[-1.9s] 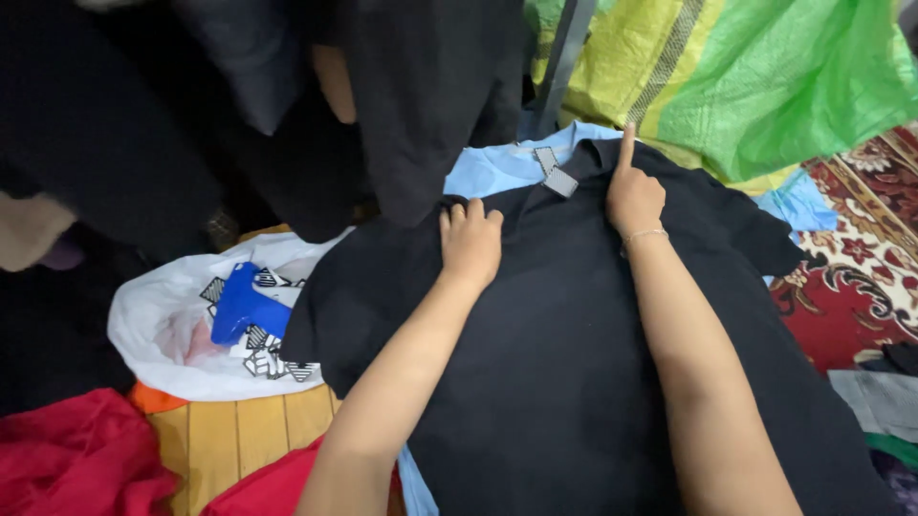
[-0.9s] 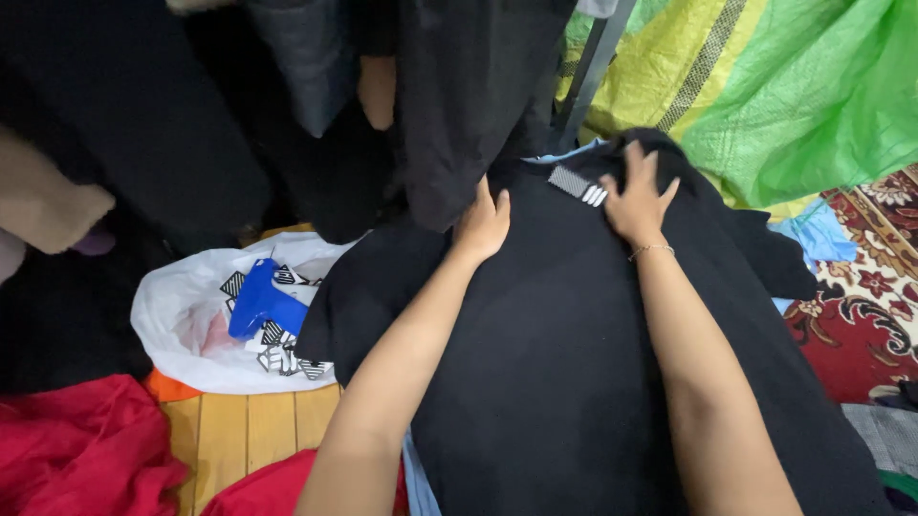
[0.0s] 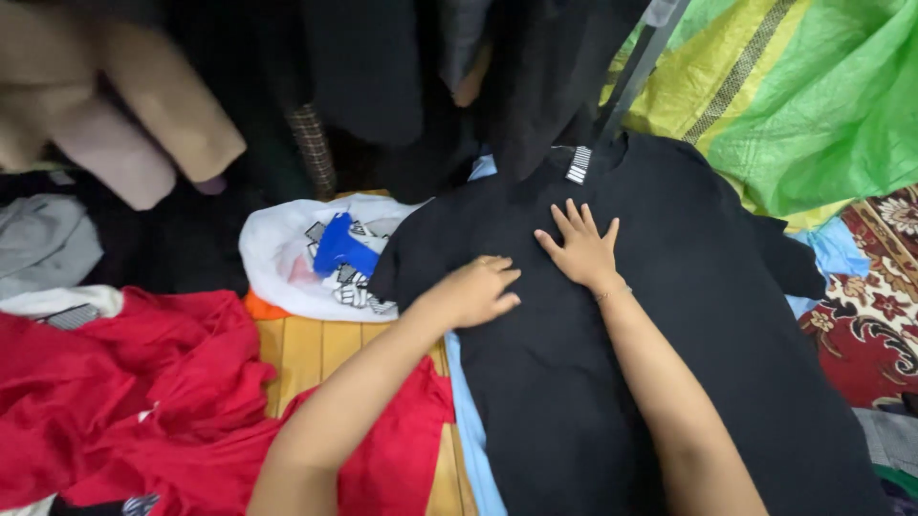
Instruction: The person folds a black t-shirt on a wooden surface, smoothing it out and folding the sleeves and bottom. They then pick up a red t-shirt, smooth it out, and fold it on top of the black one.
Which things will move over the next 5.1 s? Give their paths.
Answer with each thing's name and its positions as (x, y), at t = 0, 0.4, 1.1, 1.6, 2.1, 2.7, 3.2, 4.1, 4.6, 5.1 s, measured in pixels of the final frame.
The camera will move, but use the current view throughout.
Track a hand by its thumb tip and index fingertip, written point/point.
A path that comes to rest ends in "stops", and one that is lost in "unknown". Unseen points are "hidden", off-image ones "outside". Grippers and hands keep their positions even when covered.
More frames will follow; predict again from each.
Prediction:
black t-shirt: (638, 351) (639, 406) (607, 395) (623, 401) (664, 393) (675, 374) (672, 364) (656, 357) (646, 326) (638, 320)
left hand: (517, 297)/(520, 273) (399, 246)/(387, 238) (367, 227)/(357, 225) (358, 227)/(351, 214) (519, 233)/(520, 191) (481, 254)/(487, 241) (483, 257)/(490, 244) (491, 255)/(478, 237) (485, 251)/(477, 228) (491, 274)/(481, 218)
right hand: (536, 232)/(552, 209) (501, 266)/(515, 239) (485, 280)/(497, 248) (485, 281)/(497, 248) (628, 240)/(578, 229) (511, 273)/(536, 263) (595, 248)/(591, 247) (541, 222)/(550, 192) (509, 152)/(516, 150) (512, 156)/(520, 160)

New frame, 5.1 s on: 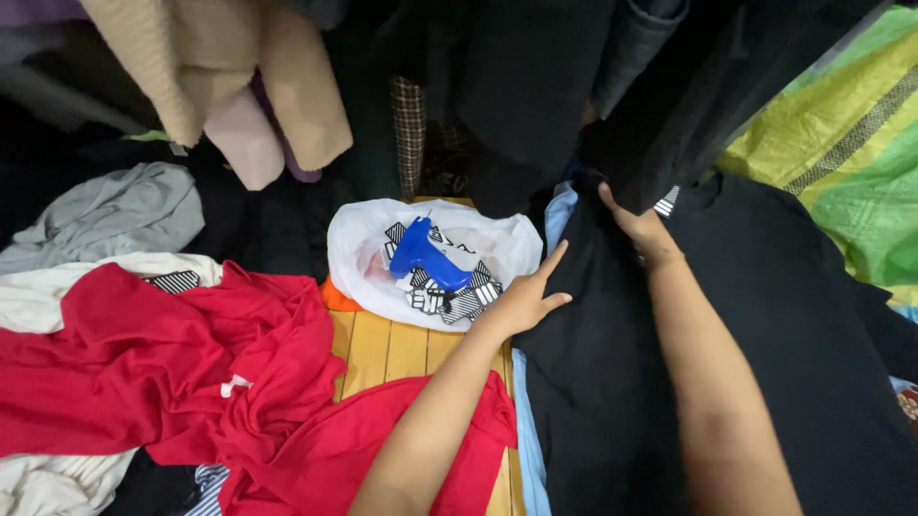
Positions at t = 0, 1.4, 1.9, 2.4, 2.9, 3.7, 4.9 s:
black t-shirt: (746, 380) (720, 406) (718, 354) stops
red printed t-shirt: (251, 394) (251, 394) (251, 394) (267, 391) (251, 399) (349, 401) (410, 421)
left hand: (570, 300)/(566, 242) (521, 381)/(548, 314) (318, 315)/(322, 290) (141, 300)/(108, 291) (51, 313)/(36, 298) (202, 275)/(206, 262) (407, 333)/(395, 316)
right hand: (601, 182)/(604, 186) (549, 308)/(557, 295) (352, 315)/(345, 308) (287, 325)/(270, 271) (310, 333)/(327, 291) (545, 270)/(540, 264) (462, 353)/(455, 349)

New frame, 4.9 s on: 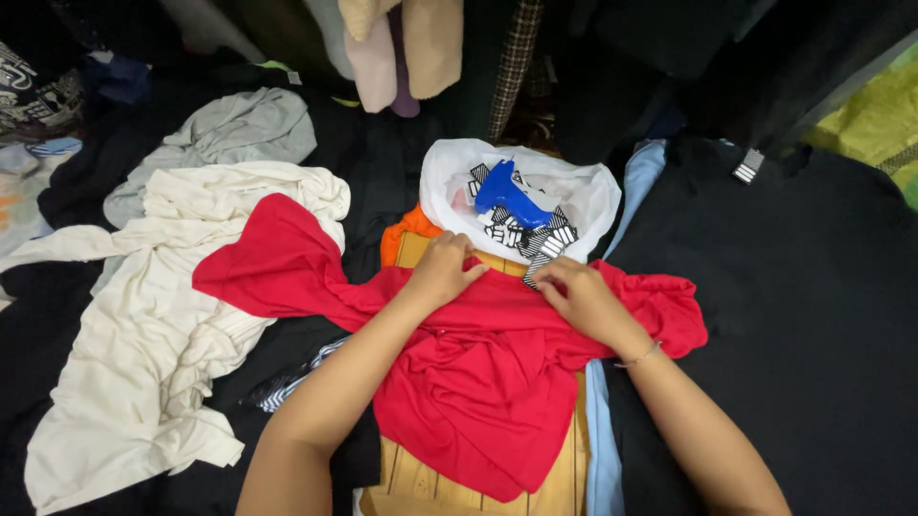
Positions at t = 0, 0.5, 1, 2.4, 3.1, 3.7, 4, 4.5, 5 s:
right hand: (538, 285)/(531, 281) (482, 266)/(480, 255) (486, 268)/(480, 262) (489, 263)/(488, 263) stops

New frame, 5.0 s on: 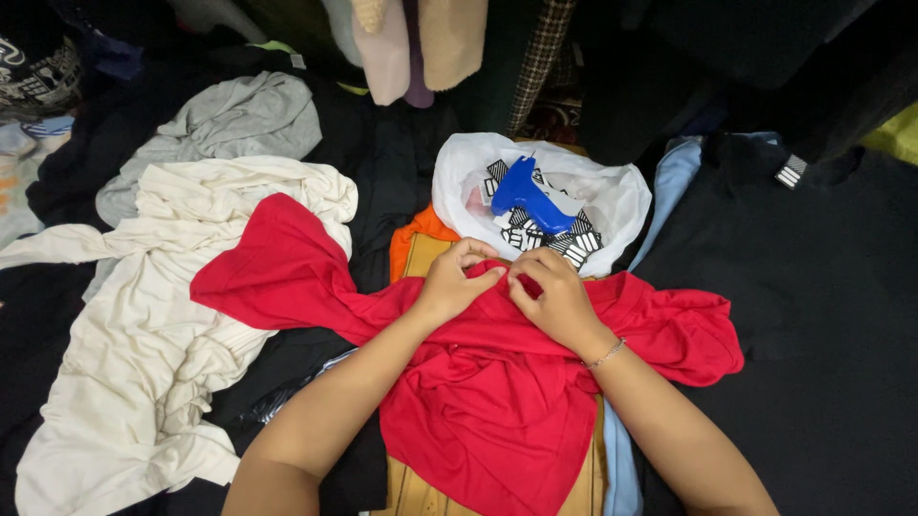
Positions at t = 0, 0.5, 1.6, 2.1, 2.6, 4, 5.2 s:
red printed t-shirt: (495, 358) (495, 359) (492, 361) (488, 376) (550, 372) (767, 395) (749, 325)
left hand: (502, 275)/(499, 254) (502, 274)/(499, 254) (499, 291)/(459, 268) (490, 368)/(488, 341) (582, 318)/(590, 304) (758, 272)/(768, 249) (713, 157)/(709, 154)
right hand: (510, 278)/(511, 277) (510, 278)/(510, 277) (615, 313)/(638, 278) (596, 376)/(590, 329) (689, 310)/(668, 306) outside (856, 212)/outside

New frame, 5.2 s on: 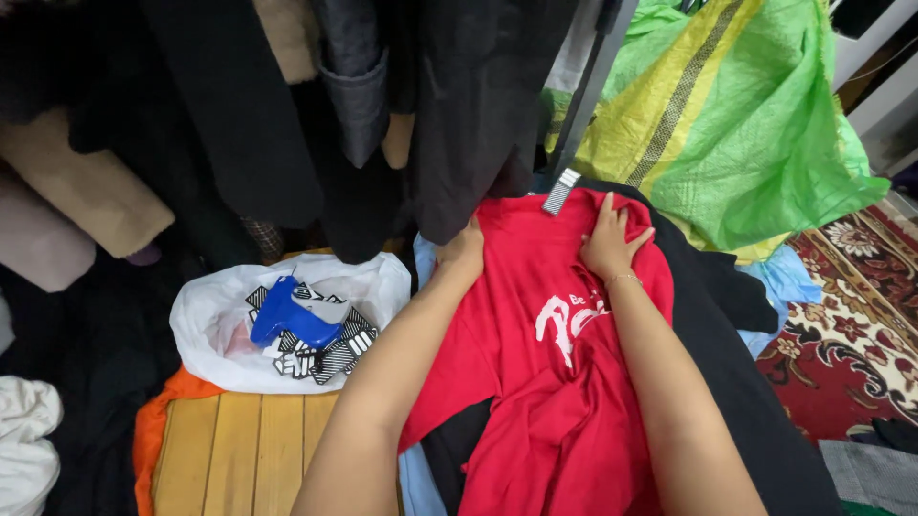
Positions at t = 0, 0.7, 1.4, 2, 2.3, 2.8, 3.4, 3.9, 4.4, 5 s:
red printed t-shirt: (552, 358) (551, 346) (562, 351) (562, 351) (565, 358) (566, 361) (576, 372) (582, 386) (588, 390) (608, 399)
left hand: (470, 221)/(470, 218) (492, 244)/(497, 228) (525, 275)/(506, 248) (528, 290)/(536, 282) (512, 353)/(488, 364) (540, 386)/(543, 382) (520, 451)/(512, 444) (450, 390)/(455, 381) (465, 455)/(481, 442) outside
right hand: (583, 237)/(612, 194) (591, 210)/(596, 195) (748, 231)/(743, 242) (692, 310)/(704, 302) (675, 369)/(680, 392) (667, 382)/(659, 377) (730, 436)/(710, 408) (814, 429)/(798, 411) (881, 469)/(872, 458) outside/(876, 504)

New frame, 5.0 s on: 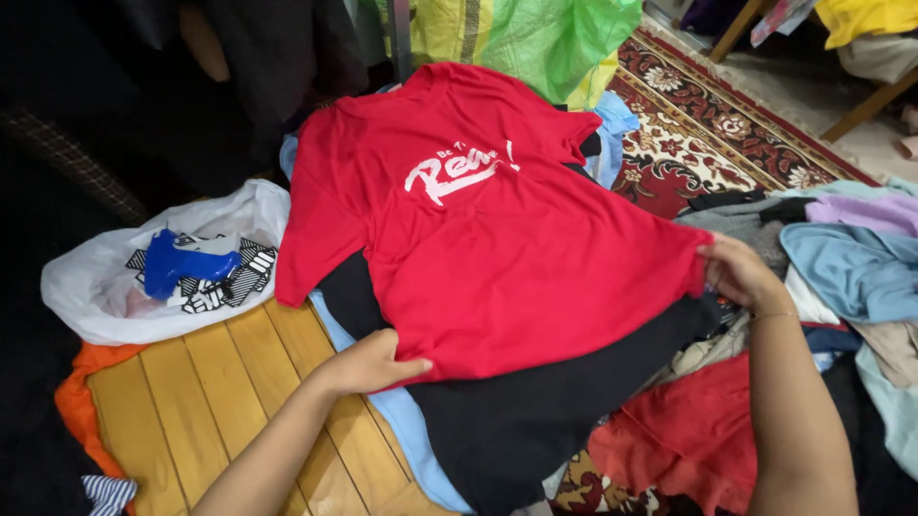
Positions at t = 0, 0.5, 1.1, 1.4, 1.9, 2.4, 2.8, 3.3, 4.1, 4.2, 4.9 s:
red printed t-shirt: (488, 229) (506, 261) (507, 263) (507, 258) (508, 239) (516, 247) (504, 230) (508, 231) (498, 223) (497, 219) (510, 225)
left hand: (431, 365)/(393, 361) (485, 437)/(494, 403) (394, 282)/(394, 278) (382, 248)/(375, 226) (390, 239)/(383, 204) (371, 226)/(359, 195) (322, 205)/(309, 206) (266, 163)/(258, 167) (368, 146)/(363, 118) (432, 130)/(417, 78) (361, 143)/(353, 145)
right hand: (693, 250)/(682, 235) (753, 256)/(755, 249) (648, 217)/(649, 213) (589, 166)/(583, 158) (600, 105)/(606, 94) (569, 137)/(582, 124) (436, 184)/(440, 161) (358, 276)/(354, 219) (363, 278)/(350, 228) (369, 275)/(364, 240) (371, 258)/(370, 251)

